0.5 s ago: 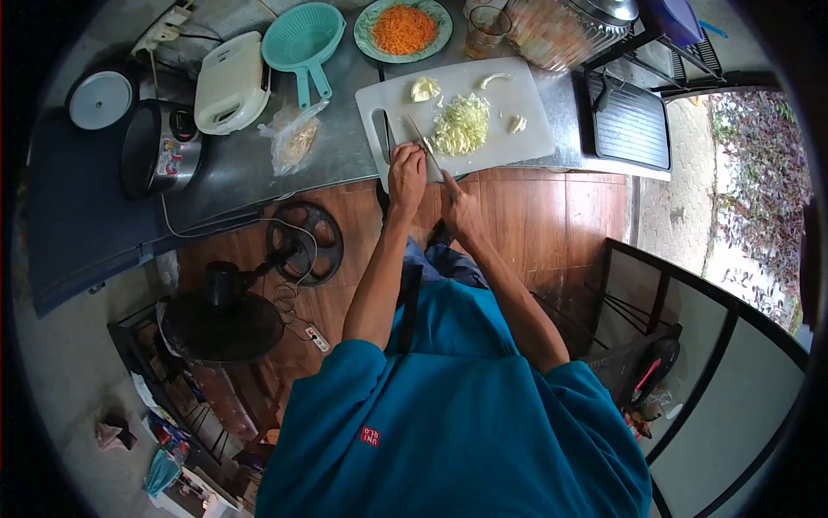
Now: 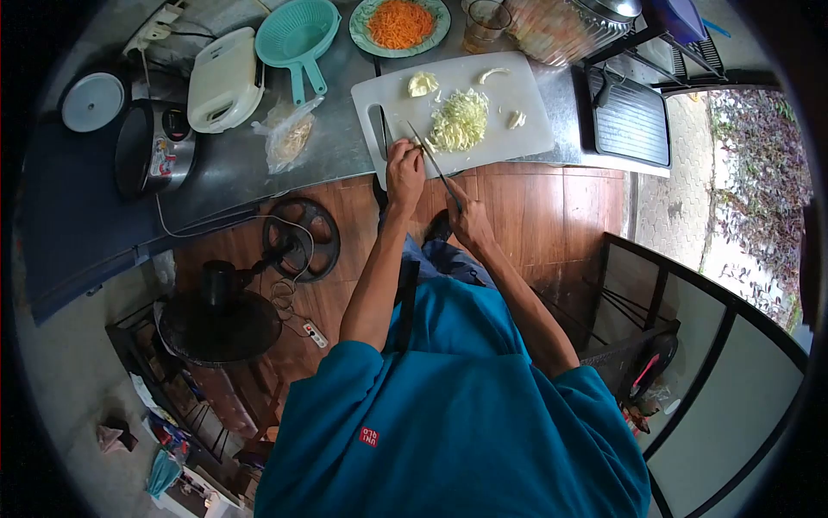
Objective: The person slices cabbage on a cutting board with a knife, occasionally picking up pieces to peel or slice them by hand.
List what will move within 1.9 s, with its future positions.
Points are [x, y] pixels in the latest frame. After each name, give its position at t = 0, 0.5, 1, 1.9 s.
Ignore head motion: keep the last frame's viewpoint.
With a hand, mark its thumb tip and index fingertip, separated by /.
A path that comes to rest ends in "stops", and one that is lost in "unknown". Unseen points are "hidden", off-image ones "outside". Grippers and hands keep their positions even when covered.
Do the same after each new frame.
right hand: [449, 201]/[448, 179] [449, 195]/[447, 172] [454, 190]/[452, 169] [456, 186]/[456, 173]

